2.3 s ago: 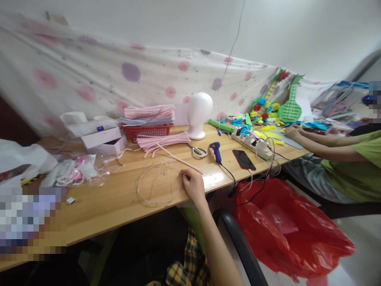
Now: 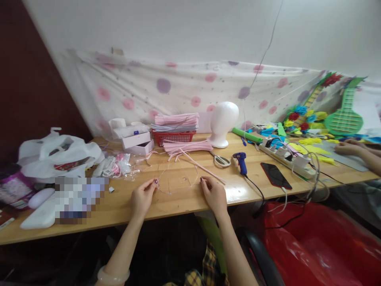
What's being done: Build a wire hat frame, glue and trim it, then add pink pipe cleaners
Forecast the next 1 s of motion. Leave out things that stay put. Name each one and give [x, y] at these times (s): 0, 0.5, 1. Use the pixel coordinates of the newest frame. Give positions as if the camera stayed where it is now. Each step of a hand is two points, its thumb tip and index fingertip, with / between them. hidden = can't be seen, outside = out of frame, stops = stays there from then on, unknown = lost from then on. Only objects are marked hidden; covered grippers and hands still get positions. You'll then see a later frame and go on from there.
left hand: [156, 181]/[156, 180] [166, 184]/[167, 180] [174, 162]/[173, 172]
right hand: [202, 180]/[200, 179] [194, 176]/[194, 174] [182, 168]/[182, 159]

